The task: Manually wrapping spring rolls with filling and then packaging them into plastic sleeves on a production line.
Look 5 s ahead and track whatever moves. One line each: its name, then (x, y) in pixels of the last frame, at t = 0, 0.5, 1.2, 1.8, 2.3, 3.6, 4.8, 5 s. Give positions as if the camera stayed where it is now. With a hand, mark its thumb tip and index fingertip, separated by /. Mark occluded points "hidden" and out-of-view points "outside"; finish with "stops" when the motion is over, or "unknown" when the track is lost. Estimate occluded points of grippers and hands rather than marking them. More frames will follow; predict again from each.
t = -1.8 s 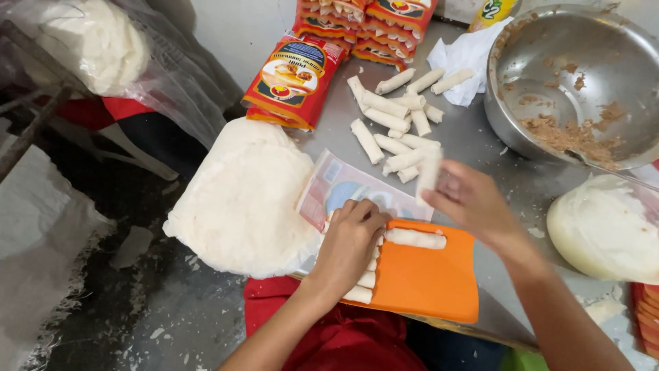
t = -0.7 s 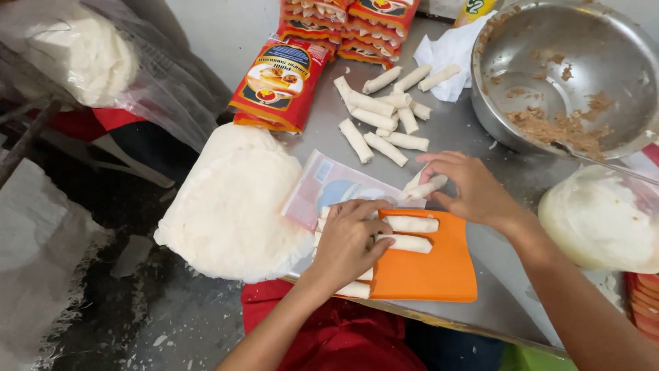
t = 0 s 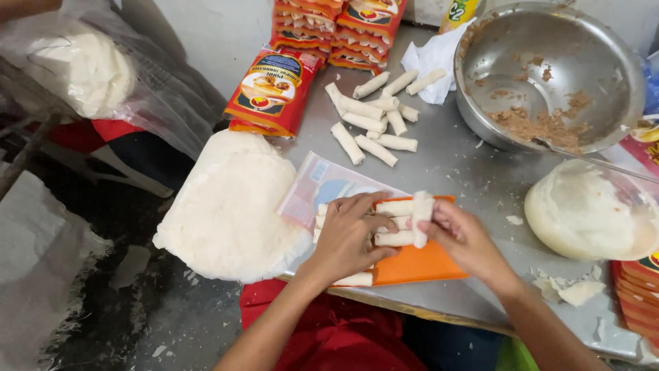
printed plastic sleeve: (338, 193) (338, 193) (338, 193) (338, 193) (338, 193) (387, 210) (467, 133) (412, 167)
spring roll: (395, 207) (395, 207) (395, 207) (395, 207) (380, 208) hidden (440, 239) (440, 238)
spring roll: (399, 223) (399, 223) (399, 223) (399, 223) (382, 221) hidden (440, 254) (440, 254)
spring roll: (394, 239) (399, 236) (399, 236) (399, 236) (386, 234) hidden (441, 267) (441, 267)
spring roll: (421, 218) (408, 250) (408, 250) (408, 250) (390, 247) (444, 281) stops
spring roll: (347, 143) (347, 143) (412, 267) (404, 257) (393, 259) (444, 296) stops
spring roll: (376, 150) (376, 150) (437, 209) (408, 274) (397, 272) (443, 311) stops
spring roll: (323, 209) (323, 209) (323, 209) (323, 209) (318, 210) hidden (388, 223) (388, 223)
spring roll: hidden (346, 220) (346, 220) (346, 220) (318, 224) hidden (386, 235) (386, 235)
spring roll: hidden (339, 234) (339, 234) (339, 234) (355, 234) hidden (383, 248) (383, 248)
spring roll: hidden (336, 246) (336, 246) (348, 246) (356, 246) (396, 272) stops
spring roll: (335, 261) (335, 261) (335, 261) (349, 260) (356, 260) (390, 283) stops
spring roll: (352, 279) (352, 279) (352, 279) (353, 278) (354, 277) (383, 296) stops
left hand: (391, 252)/(391, 230) (358, 181)/(379, 178) (386, 272)/(385, 268) (385, 250)/(391, 246) (346, 226)/(364, 213) (334, 190)/(326, 152) (377, 216)/(376, 202) (425, 217)/(403, 192)
right hand: (415, 228)/(411, 214) (402, 198)/(396, 196) (453, 221)/(450, 204) (422, 276)/(415, 265) (409, 220)/(392, 190) (446, 193)/(452, 200) (501, 163)/(500, 147) (405, 183)/(415, 165)

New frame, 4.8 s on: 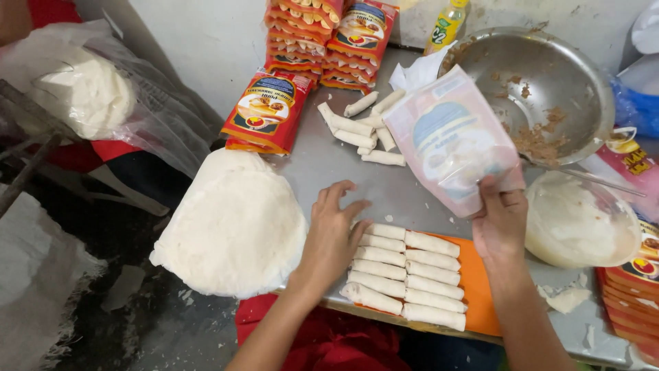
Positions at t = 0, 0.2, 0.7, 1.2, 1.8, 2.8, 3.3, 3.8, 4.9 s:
orange plastic sheet: (468, 283) (468, 283) (466, 268) (436, 282) (438, 279) (398, 315) (392, 313) (392, 301) (540, 234)
printed plastic sleeve: (455, 142) (403, 175) (259, 146) (341, 182) (346, 202) (350, 212) (360, 219) (372, 240) (433, 252)
spring roll: (432, 244) (433, 243) (433, 242) hidden hidden (377, 214) (393, 213) (389, 210) hidden
spring roll: (432, 260) (432, 260) hidden hidden hidden (364, 222) (380, 218) (378, 216) hidden
spring roll: (432, 273) (432, 273) hidden hidden hidden (355, 228) (368, 221) (369, 219) hidden
spring roll: (435, 288) (435, 288) hidden hidden hidden (346, 235) (356, 225) (360, 223) hidden
spring roll: (435, 302) (435, 302) hidden hidden hidden (340, 241) (345, 229) (349, 226) hidden
spring roll: (433, 316) (433, 316) (420, 310) (424, 283) (438, 281) hidden hidden hidden hidden
spring roll: (378, 270) (378, 270) (378, 270) (380, 256) hidden hidden hidden hidden hidden
spring roll: (376, 283) (376, 283) (376, 283) (379, 262) hidden hidden hidden hidden hidden
spring roll: (372, 299) (372, 299) (372, 299) (375, 268) hidden hidden hidden hidden hidden
left hand: (371, 223)/(370, 210) (415, 221)/(393, 198) (203, 167)/(218, 134) (333, 216)/(342, 208) (385, 250)/(404, 217) (327, 221)/(339, 213) (367, 255)/(372, 234) (383, 273)/(339, 217) (425, 261)/(433, 213)
right hand: (488, 170)/(486, 156) (398, 191)/(406, 174) (408, 352)/(385, 249) (411, 302)/(395, 222) (421, 285)/(427, 211) (440, 337)/(415, 287) (399, 330)/(390, 296) (405, 319)/(396, 313) (574, 212)/(534, 196)

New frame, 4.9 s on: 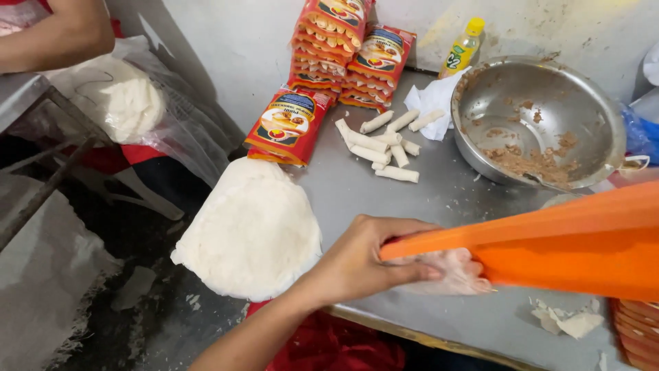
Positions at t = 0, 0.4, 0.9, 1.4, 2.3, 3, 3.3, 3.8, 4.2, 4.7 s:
orange plastic sheet: (546, 245) (502, 183) (405, 267) (408, 253) stops
printed plastic sleeve: (443, 268) (332, 72) (334, 17) stops
spring roll: hidden hidden hidden hidden (374, 234) (375, 224) stops
spring roll: hidden hidden hidden hidden (373, 246) (375, 234) stops
spring roll: hidden hidden hidden hidden (355, 196) (380, 251) stops
spring roll: hidden hidden hidden hidden (389, 173) (389, 173) (402, 160) (414, 248) (385, 265) (385, 265)
spring roll: hidden hidden hidden hidden (351, 154) (351, 154) (351, 154) (359, 150) (371, 198) (392, 288)
left hand: (436, 273)/(445, 228) (322, 81)/(336, 35) (258, 131)/(273, 123) (354, 168)/(357, 166) (366, 261)/(368, 226) (370, 267)/(371, 230) (378, 266)/(374, 219) (343, 158)/(351, 144) (354, 203)/(365, 189) (382, 280)/(382, 230)
right hand: (580, 231)/(542, 215) (572, 188)/(569, 178) (456, 256)/(461, 219) (379, 160)/(376, 150) (368, 220)/(366, 213) (396, 205)/(394, 198) (407, 175)/(408, 164) (413, 269)/(419, 237) (388, 262)/(406, 216) (398, 295)/(394, 286)

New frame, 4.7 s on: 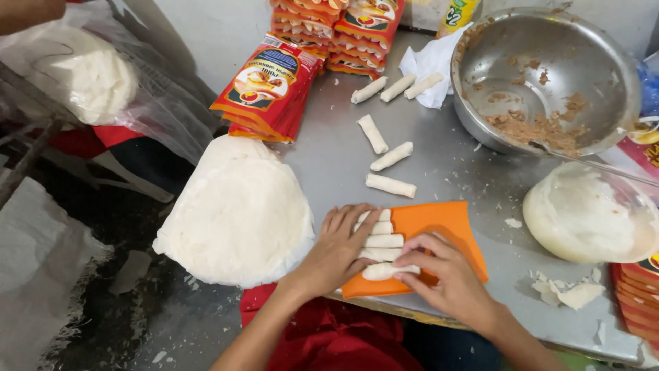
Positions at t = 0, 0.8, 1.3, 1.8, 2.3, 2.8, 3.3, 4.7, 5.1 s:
spring roll: (376, 214) (376, 214) (376, 214) (378, 220) (334, 197) stops
spring roll: (378, 228) (378, 228) (378, 228) (381, 232) (331, 209) stops
spring roll: (383, 241) (383, 241) (383, 241) (381, 245) (327, 222) stops
spring roll: (381, 255) (381, 255) (381, 255) (388, 256) (390, 237) hidden hidden hidden hidden
spring roll: (390, 271) (398, 273) (398, 267) (396, 267) (351, 130) stops
spring roll: (390, 185) (387, 184) (425, 286) (392, 282) (370, 254) (370, 254) (370, 254) (370, 254) hidden
spring roll: (391, 157) (391, 157) (391, 157) (391, 157) (391, 157) (410, 181) (406, 200) stops
spring roll: (373, 134) (373, 134) (373, 134) (373, 134) (373, 134) (373, 134) (371, 132) (415, 215) (415, 215)
spring roll: (369, 90) (369, 90) (369, 90) (369, 90) (369, 90) (369, 90) (369, 90) (415, 227) (414, 228)
spring roll: (397, 88) (397, 88) (397, 88) (397, 88) (397, 88) (397, 88) (397, 88) (396, 217) (440, 206)
left hand: (380, 262)/(379, 210) (354, 217)/(352, 184) (387, 265)/(389, 213) (349, 222)/(348, 191) (370, 219)/(372, 194) (365, 205)/(373, 189) (370, 218)/(386, 194) (373, 213)/(385, 197) (395, 247)/(402, 210)
right hand: (397, 278)/(392, 269) (406, 191)/(400, 181) (426, 294)/(423, 285) (411, 236)/(392, 211) (400, 192)/(384, 171) (413, 194)/(415, 176) (377, 141)/(376, 126) (400, 252)/(397, 194) (452, 217)/(453, 205)

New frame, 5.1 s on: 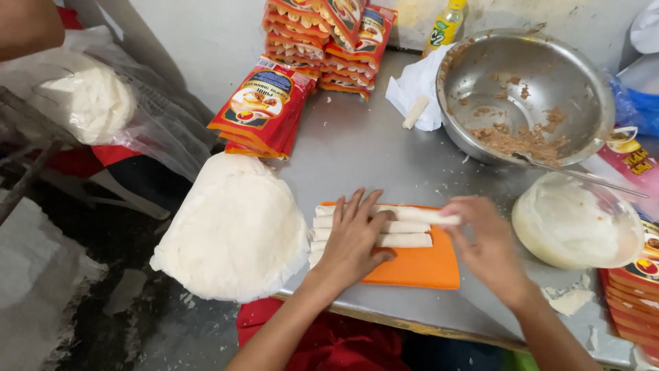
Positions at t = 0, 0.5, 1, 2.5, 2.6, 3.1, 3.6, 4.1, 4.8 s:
orange plastic sheet: (404, 253) (404, 253) (404, 253) (407, 214) (409, 186) (396, 145) stops
printed plastic sleeve: (345, 19) (345, 19) (345, 19) (345, 19) (345, 19) outside outside outside outside
spring roll: (323, 222) (323, 222) (323, 222) (333, 214) (335, 198) (345, 124) stops
spring roll: (321, 234) (321, 234) (321, 234) (335, 226) (339, 190) (344, 132) stops
spring roll: hidden hidden hidden (336, 239) (339, 200) (343, 140) stops
spring roll: hidden hidden hidden (338, 250) (342, 210) (343, 157) stops
spring roll: (396, 211) (396, 211) (396, 211) (390, 185) (394, 157) (389, 119) stops
spring roll: (430, 216) (397, 251) (387, 145) stops
spring roll: (415, 112) (415, 112) (418, 109) hidden hidden (387, 155) stops
left hand: (388, 257)/(393, 221) (390, 257)/(392, 229) (391, 255)/(388, 236) (352, 152)/(357, 122) (358, 128)/(360, 105) outside outside outside (281, 61)/(259, 29)
right hand: (442, 227)/(442, 215) (406, 134)/(404, 135) (413, 122)/(419, 108) (351, 232)/(357, 202) (354, 194)/(359, 166) (358, 258)/(353, 216) (364, 257)/(354, 230) stops

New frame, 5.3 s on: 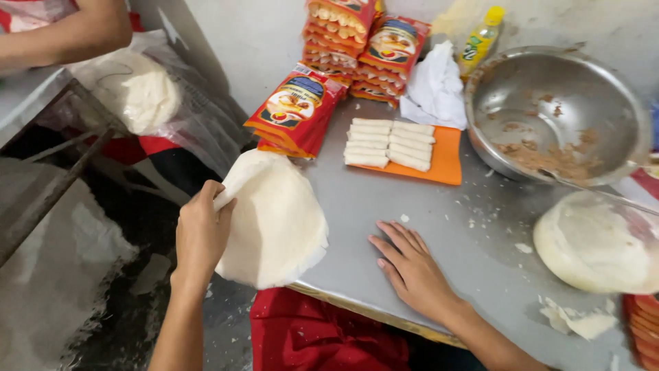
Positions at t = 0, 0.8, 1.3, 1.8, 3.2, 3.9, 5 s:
round white wrapper: (239, 185) (438, 279) (421, 284) (440, 297) (391, 258) (392, 266) (406, 274)
round white wrapper: (229, 194) (394, 268) (389, 269) (269, 217) (257, 216) stops
left hand: (233, 208)/(224, 196) (394, 281)/(386, 255) (399, 277)/(398, 258) (278, 225)/(243, 174) (409, 271)/(401, 254) (392, 283)/(389, 265) (374, 296)/(377, 278)
right hand: (380, 261)/(369, 237) (398, 267)/(396, 278) (406, 281)/(407, 263) (450, 288)/(448, 270) (411, 259)/(407, 262) (409, 273)/(413, 284) (451, 260)/(442, 242)

